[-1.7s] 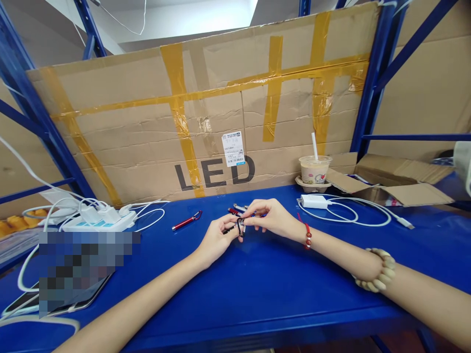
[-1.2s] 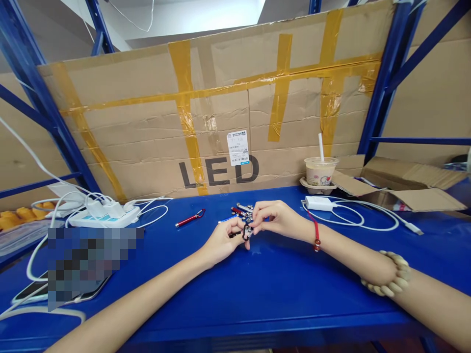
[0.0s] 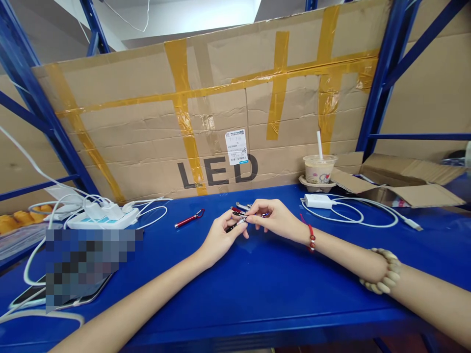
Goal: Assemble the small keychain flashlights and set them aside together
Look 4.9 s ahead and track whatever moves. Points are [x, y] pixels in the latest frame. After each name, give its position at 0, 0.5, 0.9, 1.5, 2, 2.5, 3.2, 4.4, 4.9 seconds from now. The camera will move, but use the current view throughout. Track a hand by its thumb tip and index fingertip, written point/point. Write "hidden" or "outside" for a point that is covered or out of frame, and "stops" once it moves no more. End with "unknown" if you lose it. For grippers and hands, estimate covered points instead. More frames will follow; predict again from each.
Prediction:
left hand: [249, 222]/[248, 221] [250, 229]/[249, 229] [246, 220]/[248, 221] [248, 228]/[244, 231] [243, 229]/[243, 235] [243, 226]/[251, 219] [248, 220]/[253, 221] [249, 229]/[251, 241] [246, 227]/[251, 235]
right hand: [245, 219]/[248, 220] [250, 230]/[255, 230] [245, 222]/[250, 219] [250, 226]/[254, 228] [249, 230]/[257, 232] [244, 222]/[252, 229] [249, 220]/[245, 215] [252, 227]/[257, 229] [250, 226]/[259, 228]

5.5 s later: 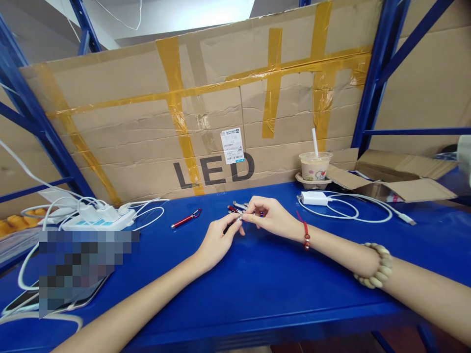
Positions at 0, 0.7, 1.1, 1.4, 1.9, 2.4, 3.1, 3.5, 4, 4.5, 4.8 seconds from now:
black keychain flashlight: [233, 225] [233, 225] [233, 228] [233, 227] [234, 228] [247, 220] [245, 218] [248, 216] [237, 217] [233, 222] [242, 218]
left hand: [241, 220]/[245, 231] [242, 223]/[246, 228] [241, 226]/[247, 225] [240, 225]/[244, 226] [240, 231]/[240, 211] [246, 234]/[241, 212] [218, 206]/[224, 206] [218, 206]/[223, 207] [239, 217]/[241, 214] [240, 222]/[245, 217] [240, 219]/[237, 214]
right hand: [242, 216]/[248, 220] [243, 220]/[244, 218] [243, 224]/[247, 217] [235, 216]/[226, 208] [234, 221]/[242, 237] [232, 224]/[248, 237] [234, 218]/[242, 234] [235, 213]/[246, 229] [241, 203]/[244, 221] [238, 210]/[235, 207] [237, 214]/[241, 231]

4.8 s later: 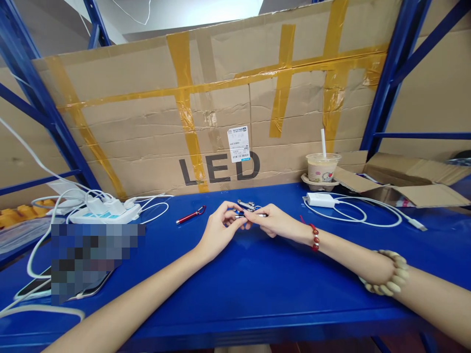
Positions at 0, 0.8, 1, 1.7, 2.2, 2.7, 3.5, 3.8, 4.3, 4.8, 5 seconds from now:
black keychain flashlight: [249, 216] [249, 216] [252, 216] [235, 207] [234, 207] [237, 212] [242, 218] [240, 227] [242, 226] [242, 218] [241, 224]
left hand: [247, 217]/[244, 212] [245, 215]/[249, 213] [246, 217]/[250, 214] [235, 210]/[241, 202] [235, 210]/[241, 203] [239, 211]/[242, 212] [246, 211]/[251, 219] [251, 217]/[254, 226] [255, 227]/[260, 232] [251, 218]/[250, 230] [254, 221]/[251, 234]
right hand: [244, 212]/[247, 229] [247, 206]/[262, 226] [253, 193]/[250, 220] [258, 222]/[245, 209] [250, 222]/[245, 215] [251, 209]/[247, 209] [250, 207]/[251, 212] [251, 212]/[251, 219] [251, 222]/[255, 226] [248, 213]/[242, 206] [245, 220]/[233, 205]

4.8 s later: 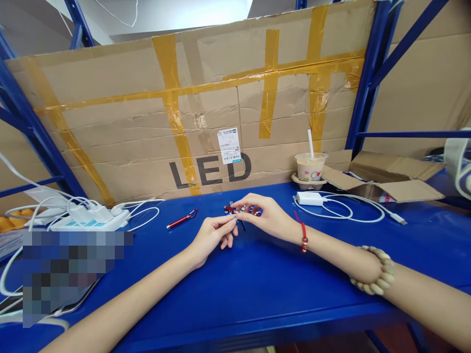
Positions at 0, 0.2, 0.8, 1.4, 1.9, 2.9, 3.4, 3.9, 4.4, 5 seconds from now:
black keychain flashlight: [232, 221] [231, 227] [231, 228] [239, 229] [243, 219] [247, 217] stops
left hand: [241, 221]/[240, 232] [244, 223]/[241, 237] [239, 230]/[236, 222] [232, 221]/[226, 212] [225, 207]/[225, 215] [239, 221]/[234, 216] [210, 203]/[219, 204] stops
right hand: [238, 215]/[232, 208] [235, 222]/[223, 208] [227, 228]/[224, 206] [227, 237]/[228, 242] [231, 222]/[234, 227] [234, 219]/[233, 224] [233, 216]/[230, 220] stops

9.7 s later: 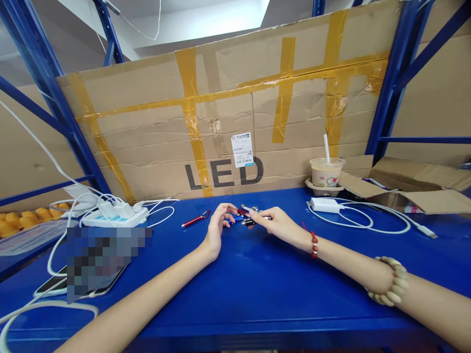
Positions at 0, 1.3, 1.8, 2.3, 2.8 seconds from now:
black keychain flashlight: [255, 221] [245, 229] [239, 227] [212, 206] [205, 220]
left hand: [226, 207]/[235, 209] [255, 230]/[264, 221] [251, 226]/[259, 224] [218, 204]/[222, 203] [199, 224]/[202, 222]
right hand: [249, 213]/[248, 228] [247, 217]/[242, 205] [246, 219]/[244, 206] [249, 228]/[245, 215] [250, 236]/[244, 226]

